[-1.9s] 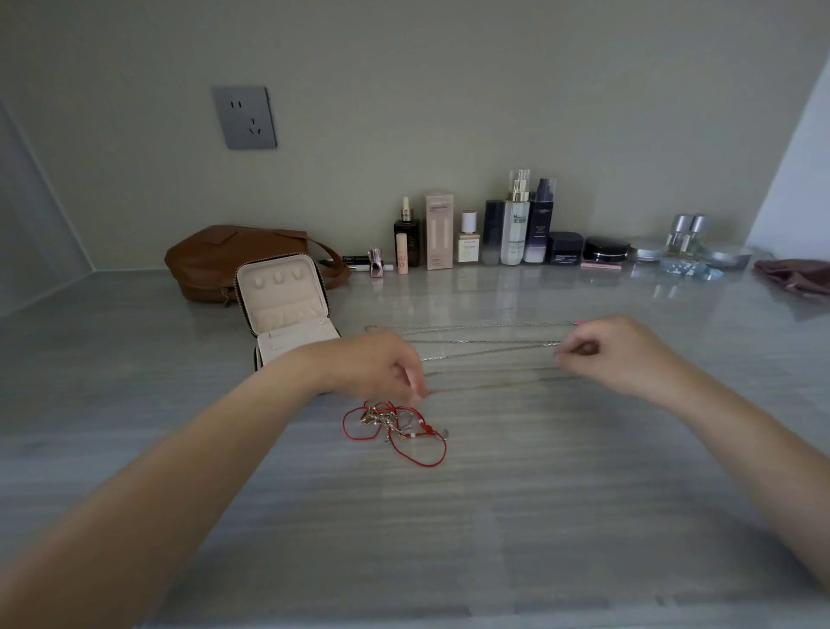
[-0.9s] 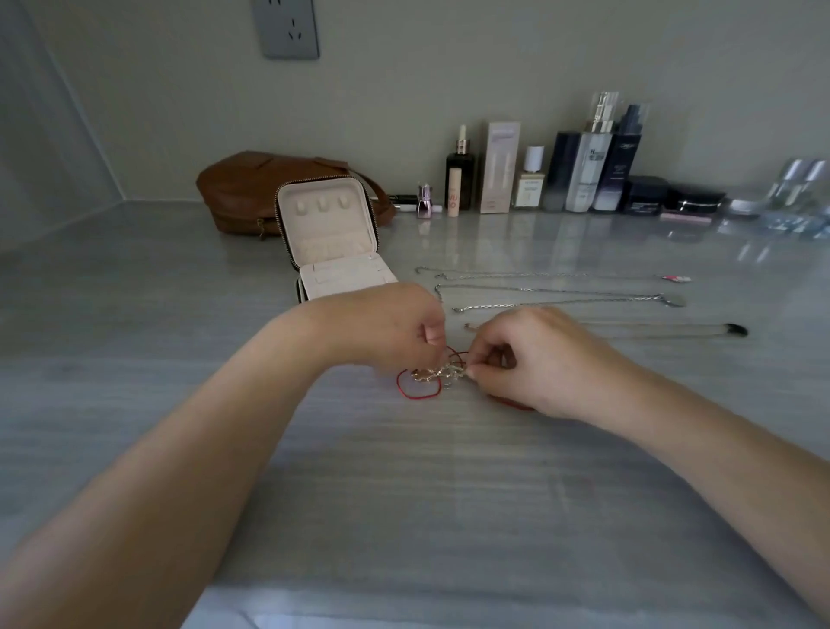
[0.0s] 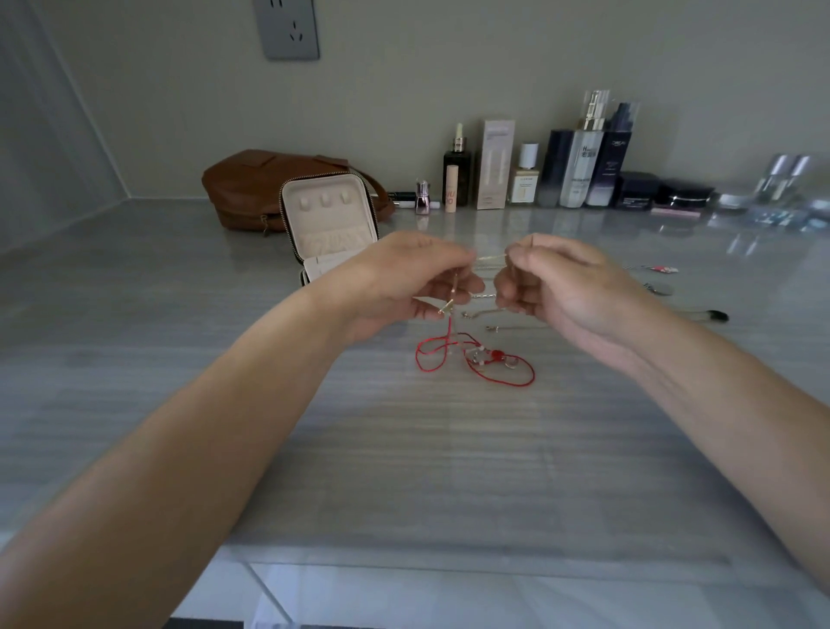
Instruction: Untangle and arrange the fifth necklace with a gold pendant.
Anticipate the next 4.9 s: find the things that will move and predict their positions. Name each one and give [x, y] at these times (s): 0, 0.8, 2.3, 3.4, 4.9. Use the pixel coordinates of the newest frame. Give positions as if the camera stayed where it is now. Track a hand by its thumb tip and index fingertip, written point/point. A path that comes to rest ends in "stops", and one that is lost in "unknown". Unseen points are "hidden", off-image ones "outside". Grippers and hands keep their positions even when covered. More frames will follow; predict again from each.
thin chain necklace with gold pendant: [450, 302] [466, 291] [490, 282] [493, 265] [510, 257]
left hand: [476, 251]/[471, 275] [468, 281]/[480, 269] [488, 295]/[485, 285] [497, 284]/[499, 267] [501, 306]/[484, 302]
right hand: [501, 257]/[504, 272] [511, 268]/[520, 287] [490, 271]/[491, 273] [493, 259]/[495, 263] [514, 231]/[514, 239]

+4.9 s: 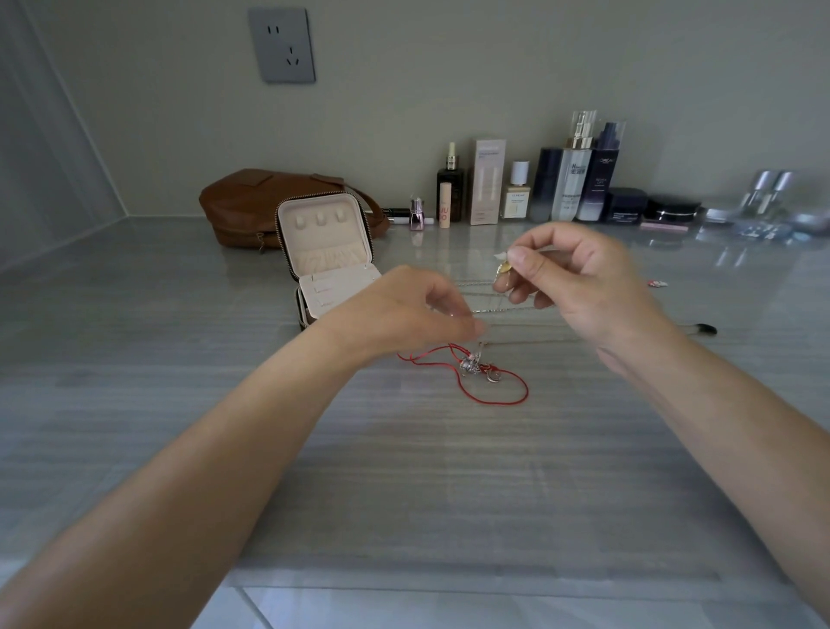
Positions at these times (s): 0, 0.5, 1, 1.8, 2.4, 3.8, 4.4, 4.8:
thin chain necklace with gold pendant: [501, 275] [503, 274] [521, 234] [539, 181] [534, 111] [530, 129] [484, 178] [517, 156]
left hand: [493, 322]/[476, 318] [503, 305]/[508, 309] [465, 259]/[475, 269] [471, 259]/[443, 287] [472, 308]/[480, 297] [454, 247]/[442, 296] [423, 203]/[415, 262] [376, 168]/[382, 242]
right hand: [504, 250]/[503, 257] [505, 250]/[504, 257] [579, 196]/[589, 204] [604, 88]/[622, 96] outside outside [528, 101]/[535, 110] [585, 25]/[576, 39]

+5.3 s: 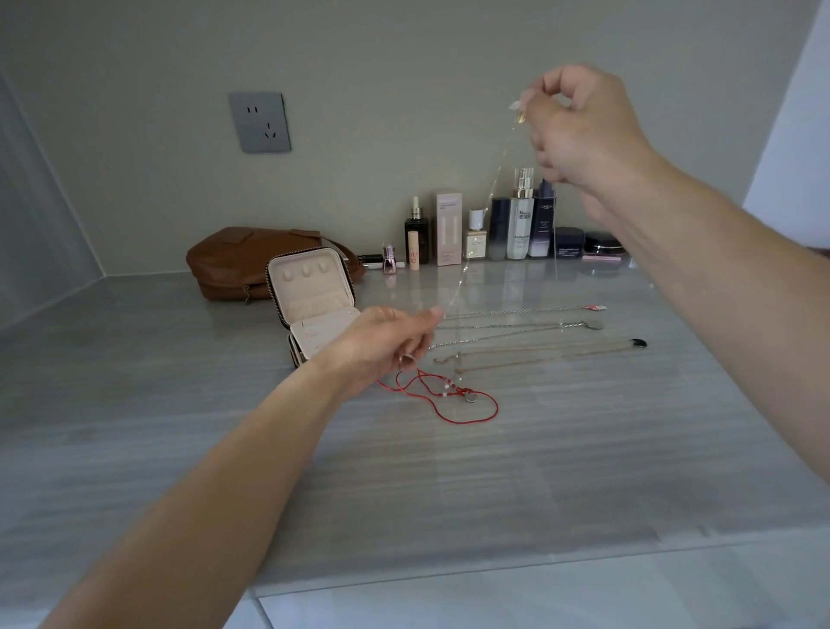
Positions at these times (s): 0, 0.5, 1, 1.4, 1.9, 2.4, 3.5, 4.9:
thin chain necklace with gold pendant: [485, 214] [495, 203] [473, 223] [436, 228] [451, 231] [496, 221] [562, 208] [541, 229]
left hand: [444, 310]/[406, 346] [457, 332]/[470, 325] [433, 283]/[457, 283] [433, 273]/[467, 267] [442, 279]/[464, 282] [439, 267]/[457, 273] [544, 212]/[577, 219] [531, 239]/[532, 249]
right hand: [526, 91]/[526, 101] [502, 36]/[506, 49] [456, 102]/[467, 109] [425, 133]/[435, 142] [461, 131]/[466, 137] [550, 164]/[559, 171] [560, 186]/[537, 184] [555, 201]/[564, 211]

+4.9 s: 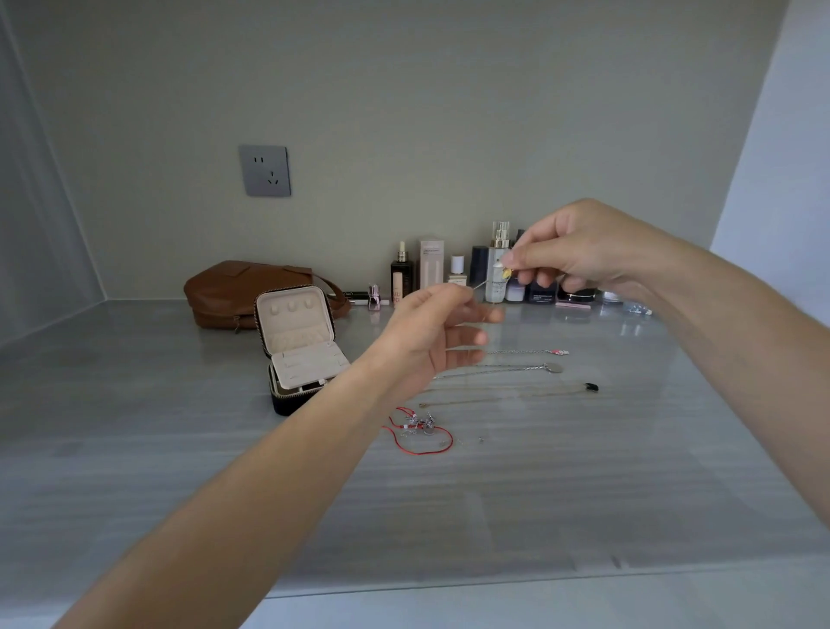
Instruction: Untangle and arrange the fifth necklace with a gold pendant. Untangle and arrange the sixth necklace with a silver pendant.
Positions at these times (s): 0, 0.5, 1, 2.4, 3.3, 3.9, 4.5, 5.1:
thin chain necklace with gold pendant: [480, 287] [526, 310] [566, 345] [579, 417] [568, 421] [503, 423] stops
silver chain necklace with silver pendant: [420, 424] [420, 424] [420, 424] [420, 424] [420, 424] [420, 424] [424, 423] [445, 356]
red cord necklace: [415, 433] [415, 433] [415, 433] [415, 433] [415, 433] [415, 433] [422, 441] [392, 428]
left hand: [477, 293]/[474, 302] [477, 310]/[460, 332] [491, 362]/[484, 367] [484, 414]/[486, 417] [477, 383]/[477, 383] [409, 395]/[408, 395] [415, 419]/[418, 415] [389, 382]/[399, 390]
right hand: [496, 263]/[502, 272] [571, 287]/[577, 293] [625, 323]/[630, 328] [644, 406]/[651, 406] [647, 405]/[654, 407] [495, 403]/[495, 406] [427, 408]/[424, 411] [446, 353]/[441, 358]

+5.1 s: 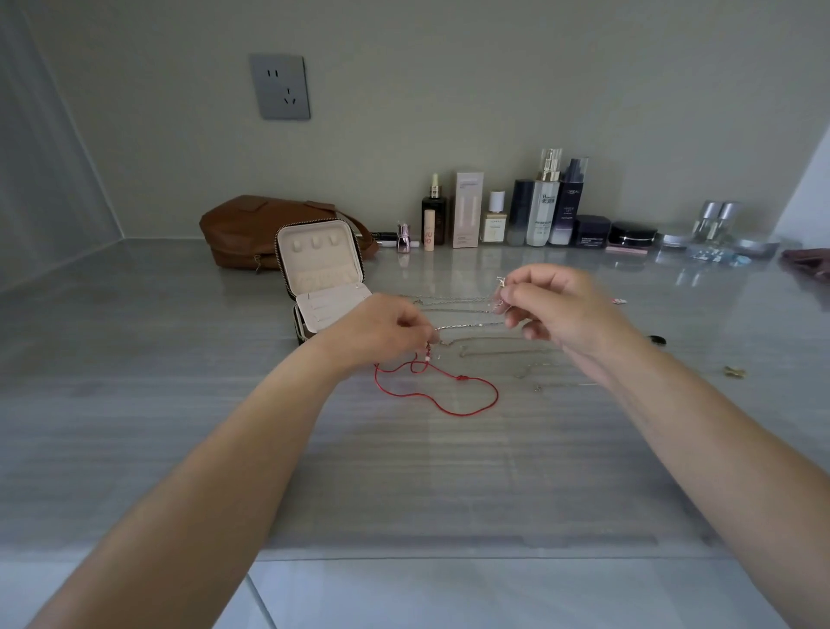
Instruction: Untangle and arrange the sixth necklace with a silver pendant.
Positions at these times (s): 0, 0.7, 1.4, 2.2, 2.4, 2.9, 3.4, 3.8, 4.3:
silver chain necklace with silver pendant: [501, 298] [460, 265] [457, 244] [456, 266] [453, 263] [455, 280] [443, 323] [456, 328] [461, 331]
left hand: [428, 328]/[440, 338] [452, 274]/[467, 280] [417, 238]/[416, 274] [413, 247]/[419, 265] [414, 245]/[423, 262] [408, 243]/[422, 254] [435, 256]/[458, 249] [405, 236]/[453, 266] [421, 249]/[448, 271]
right hand: [499, 295]/[494, 301] [461, 250]/[450, 256] [506, 220]/[501, 224] [513, 241]/[507, 241] [510, 249]/[504, 247] [507, 273]/[500, 273] [467, 315]/[467, 318] [463, 307]/[471, 317] [465, 324]/[458, 322]

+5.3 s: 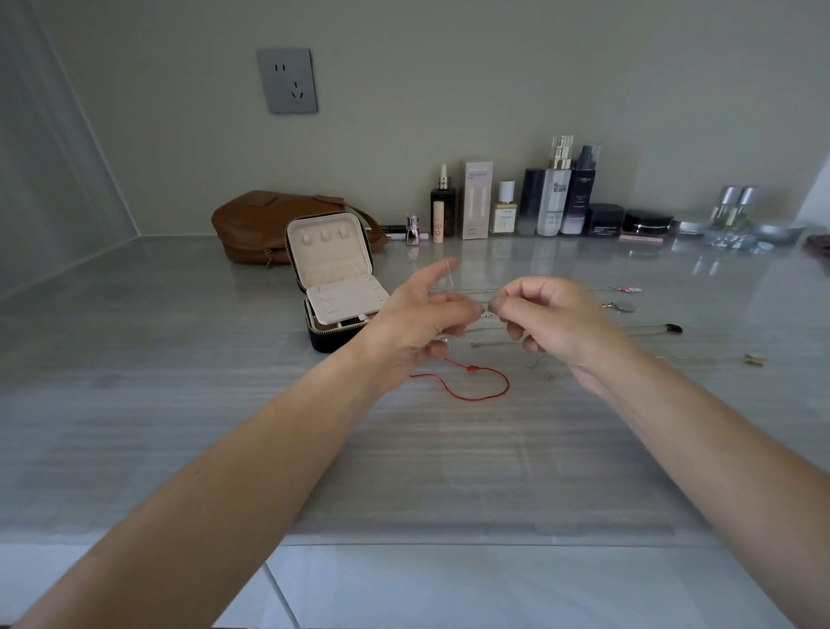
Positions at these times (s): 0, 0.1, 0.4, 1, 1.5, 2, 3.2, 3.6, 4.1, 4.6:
left hand: [481, 312]/[461, 260] [480, 304]/[467, 264] [489, 307]/[489, 311] [486, 298]/[481, 305] [484, 303]/[478, 303] [483, 316]/[473, 316] [481, 293]/[479, 307] [481, 293]/[480, 305] [470, 285]/[472, 295] [494, 323]/[487, 303]
right hand: [489, 303]/[486, 311] [487, 303]/[486, 314] [489, 305]/[484, 311] [495, 317]/[493, 317] [509, 321]/[504, 309] [506, 289]/[512, 289] [499, 271]/[502, 305] [503, 291]/[520, 287] [485, 298]/[488, 293] [485, 297]/[490, 292]

